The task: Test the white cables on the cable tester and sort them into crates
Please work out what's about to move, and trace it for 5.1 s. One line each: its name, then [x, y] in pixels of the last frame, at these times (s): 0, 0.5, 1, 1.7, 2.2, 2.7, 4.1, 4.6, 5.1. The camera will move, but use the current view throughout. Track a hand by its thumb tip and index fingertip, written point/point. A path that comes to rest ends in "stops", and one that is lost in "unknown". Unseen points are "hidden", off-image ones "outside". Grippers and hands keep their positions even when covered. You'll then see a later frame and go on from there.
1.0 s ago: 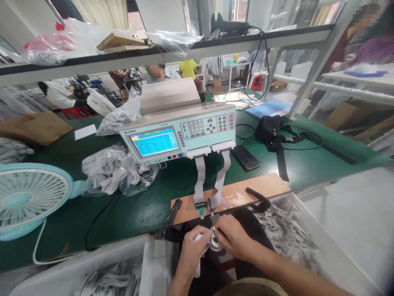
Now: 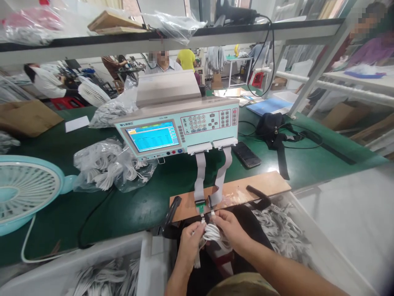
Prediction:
coiled white cable: [197, 260] [200, 258] [207, 256] hidden hidden hidden [218, 277] [217, 269] [215, 262]
left hand: [208, 223]/[210, 232] [205, 221]/[207, 229] [205, 221]/[208, 222] [205, 216]/[206, 226] [207, 217]/[209, 224] unknown
right hand: [212, 216]/[215, 223] [211, 216]/[213, 223] [211, 217]/[210, 221] [212, 217]/[210, 223] [211, 217]/[211, 223] [284, 243]/[283, 243] [218, 260]/[216, 257] unknown

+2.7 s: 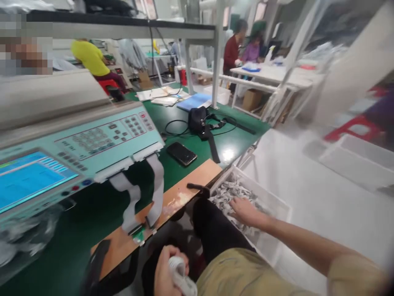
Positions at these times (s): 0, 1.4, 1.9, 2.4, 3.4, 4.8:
coiled white cable: hidden outside [168, 290] [165, 284] [155, 260] [156, 255]
right hand: [226, 216]/[226, 217] [171, 277]/[169, 275] unknown

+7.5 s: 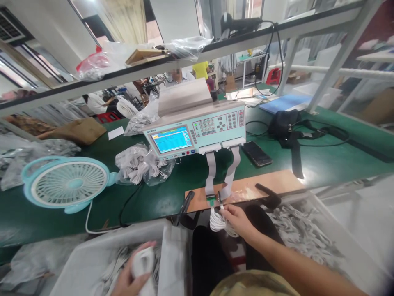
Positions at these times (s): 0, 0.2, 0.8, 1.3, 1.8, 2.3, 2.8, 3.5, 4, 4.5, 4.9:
coiled white cable: [220, 222] [220, 222] [263, 238] hidden hidden hidden hidden hidden hidden hidden hidden
coiled white cable: hidden [199, 246] [220, 255] [238, 243] [232, 251] [235, 245] [230, 236] [232, 238] [226, 228] [224, 227] [224, 226]
coiled white cable: hidden [187, 275] [212, 284] [228, 282] [215, 295] [212, 282] [212, 270] [210, 275] [213, 266] [206, 263] [214, 259]
right hand: [221, 209]/[224, 217] [221, 209]/[224, 217] [261, 228]/[268, 235] [242, 236]/[239, 241] [238, 246]/[235, 248] [241, 238]/[243, 240] [226, 219]/[228, 225] [225, 218]/[227, 222] [225, 212]/[229, 218] [221, 209]/[226, 216] [221, 209]/[224, 214]

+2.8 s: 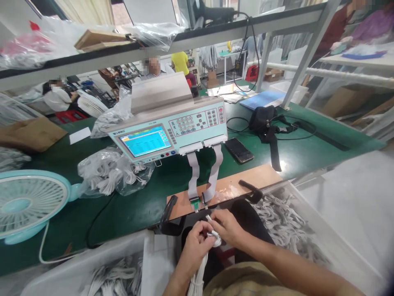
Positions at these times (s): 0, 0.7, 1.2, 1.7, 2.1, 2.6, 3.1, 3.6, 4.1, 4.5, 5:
coiled white cable: [215, 238] [217, 240] [211, 230] [209, 230] [208, 228] [208, 229] [208, 226] [207, 225] hidden hidden hidden
coiled white cable: [197, 280] [194, 286] [199, 273] [191, 272] [199, 266] [206, 264] [201, 239] [203, 237] [208, 277] [223, 248] [223, 238]
left hand: [213, 238]/[213, 235] [213, 232]/[213, 237] [205, 220]/[204, 230] [200, 219]/[203, 226] [200, 216]/[202, 223] [199, 215]/[204, 221] [198, 211]/[202, 219] [197, 210]/[200, 220] [195, 220]/[203, 226] [211, 214]/[213, 211] [227, 263]/[233, 259]
right hand: [211, 221]/[213, 227] [210, 219]/[212, 223] [210, 214]/[213, 219] [205, 211]/[210, 217] [204, 212]/[208, 217] [203, 212]/[204, 216] [204, 212]/[204, 216] [205, 211]/[207, 216] [254, 222]/[261, 223] [219, 244]/[215, 248] [219, 231]/[221, 236]

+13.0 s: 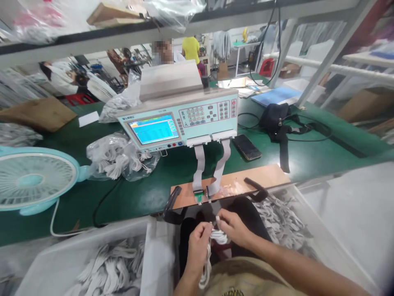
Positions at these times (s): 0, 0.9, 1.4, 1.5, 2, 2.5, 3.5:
coiled white cable: [219, 236] [212, 220] [211, 218] [212, 219] [210, 217] [211, 217] hidden
coiled white cable: [206, 270] [195, 247] [201, 242] [199, 242] [201, 238] [203, 230] [213, 254]
left hand: [211, 224]/[213, 232] [204, 211]/[205, 218] [202, 209]/[205, 215] [202, 209]/[205, 216] [201, 207]/[204, 217] [202, 203]/[205, 211] [203, 219]/[205, 224]
right hand: [218, 221]/[220, 227] [208, 204]/[211, 211] [208, 204]/[209, 211] [208, 205]/[210, 211] [207, 205]/[207, 211] [208, 207]/[207, 210] [264, 224]/[266, 226]

